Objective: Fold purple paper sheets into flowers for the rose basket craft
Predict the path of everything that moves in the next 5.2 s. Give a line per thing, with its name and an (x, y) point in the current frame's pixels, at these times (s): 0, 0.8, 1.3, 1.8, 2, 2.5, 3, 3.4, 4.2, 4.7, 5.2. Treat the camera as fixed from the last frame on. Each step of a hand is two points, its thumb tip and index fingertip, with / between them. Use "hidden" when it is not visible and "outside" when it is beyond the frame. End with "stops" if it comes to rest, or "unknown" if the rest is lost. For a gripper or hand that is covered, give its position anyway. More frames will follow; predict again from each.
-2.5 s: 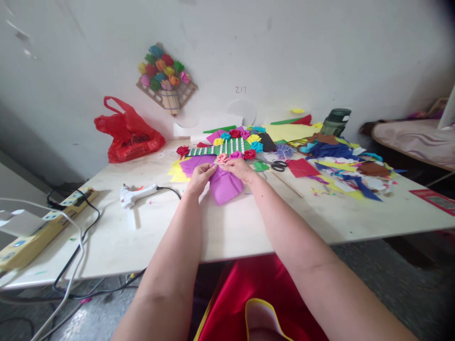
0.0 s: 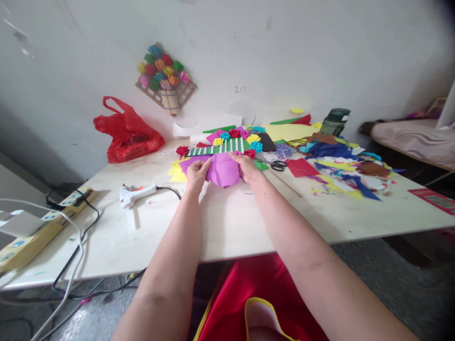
purple paper sheet: (223, 170) (223, 170) (224, 175) stops
right hand: (228, 154)/(225, 160) (226, 162)/(226, 160) (223, 167)/(225, 168) (223, 167)/(225, 169) (223, 165)/(221, 163) (223, 168)/(218, 163) (226, 171)/(217, 170) (226, 172)/(217, 172) (226, 172)/(216, 173) (220, 164)/(224, 169) (219, 166)/(227, 171)

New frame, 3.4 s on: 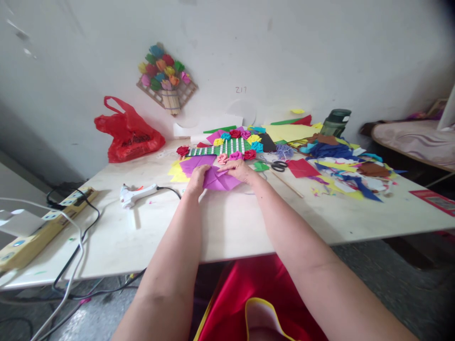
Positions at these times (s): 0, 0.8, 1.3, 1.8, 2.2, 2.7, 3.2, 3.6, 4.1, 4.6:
purple paper sheet: (221, 179) (220, 179) (223, 178) (223, 178) (223, 178) (224, 180) (224, 180) (223, 178) (211, 165) (212, 163)
left hand: (209, 166)/(206, 171) (215, 165)/(210, 172) (216, 164)/(213, 172) (216, 163)/(211, 173) (217, 164)/(210, 173) (219, 165)/(215, 172) (217, 164)/(213, 170) (216, 163)/(211, 172) (198, 157)/(198, 166) (197, 158)/(198, 165)
right hand: (227, 173)/(217, 173) (227, 172)/(217, 173) (221, 164)/(224, 169) (220, 166)/(228, 171) (220, 165)/(232, 170) (221, 168)/(230, 173) (221, 165)/(231, 171) (222, 166)/(228, 170) (228, 160)/(224, 164) (211, 171)/(214, 176)

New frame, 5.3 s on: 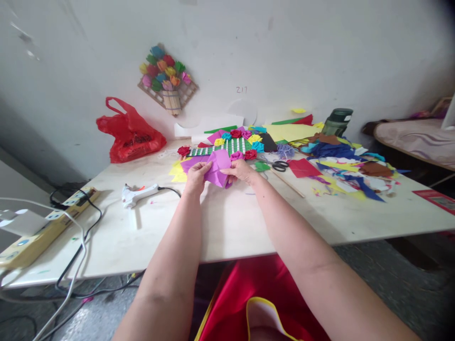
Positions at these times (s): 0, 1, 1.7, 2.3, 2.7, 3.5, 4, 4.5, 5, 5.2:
right hand: (218, 172)/(226, 175) (221, 173)/(225, 164) (219, 173)/(226, 168) (225, 162)/(229, 166) (226, 165)/(225, 164) (227, 166)/(222, 162) (230, 166)/(222, 164) (223, 166)/(221, 165) stops

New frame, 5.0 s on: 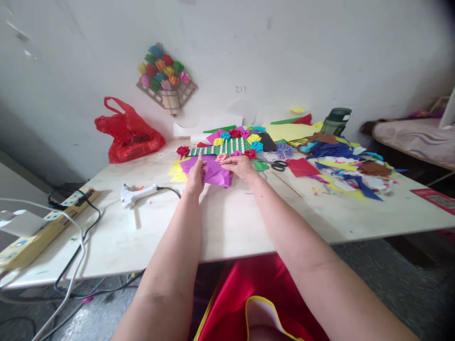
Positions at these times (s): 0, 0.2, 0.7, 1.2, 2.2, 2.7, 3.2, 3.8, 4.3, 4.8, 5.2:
purple paper sheet: (218, 174) (217, 174) (219, 174) (220, 175) (221, 180) (223, 183) (222, 184) (220, 173) (222, 179) (215, 172) (215, 173)
left hand: (204, 157)/(206, 165) (212, 162)/(209, 169) stops
right hand: (222, 167)/(220, 164) (221, 167)/(220, 165) (224, 157)/(220, 162) (220, 164)/(227, 170) (222, 169)/(226, 172) (222, 170)/(227, 174) (220, 172)/(226, 176) (222, 161)/(227, 167) (219, 167)/(227, 171) (220, 169)/(221, 168) (220, 172)/(222, 169)

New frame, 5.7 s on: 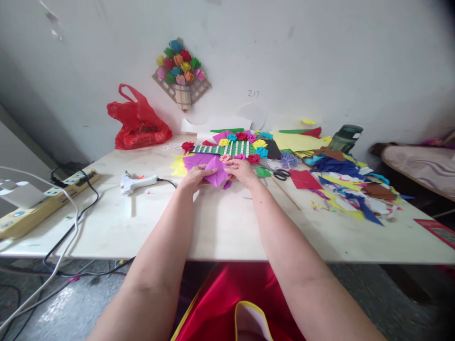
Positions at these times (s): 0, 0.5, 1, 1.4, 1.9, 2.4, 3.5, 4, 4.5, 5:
right hand: (223, 169)/(223, 165) (224, 171)/(220, 162) (222, 170)/(219, 163) (229, 168)/(223, 161) (223, 176)/(211, 174) (214, 177)/(212, 176) (214, 171)/(219, 172) (216, 171)/(219, 172) (233, 162)/(232, 161) (223, 172)/(225, 173)

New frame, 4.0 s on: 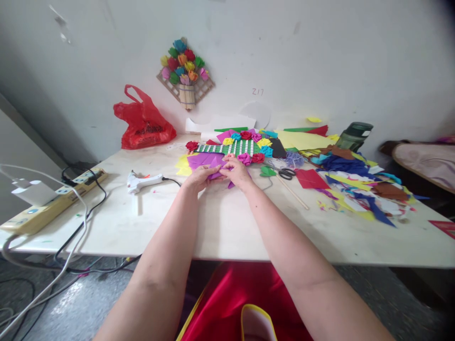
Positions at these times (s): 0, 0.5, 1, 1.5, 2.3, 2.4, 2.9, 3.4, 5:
purple paper sheet: (216, 170) (219, 167) (219, 167) (220, 168) (224, 171) (224, 171) (225, 171) (226, 168) (224, 172)
left hand: (220, 168)/(222, 169) (221, 167)/(222, 169) (222, 167)/(223, 168) (223, 168)/(224, 168) (230, 172)/(227, 173) (229, 172)/(225, 174) (222, 163)/(224, 173) (227, 173)/(222, 178) unknown
right hand: (220, 170)/(223, 171) (238, 161)/(236, 160) (228, 171)/(229, 172) (236, 159)/(237, 165) (227, 176)/(230, 176) (227, 175)/(231, 176) (225, 174)/(229, 175) (228, 170)/(232, 170) (227, 173)/(228, 174)

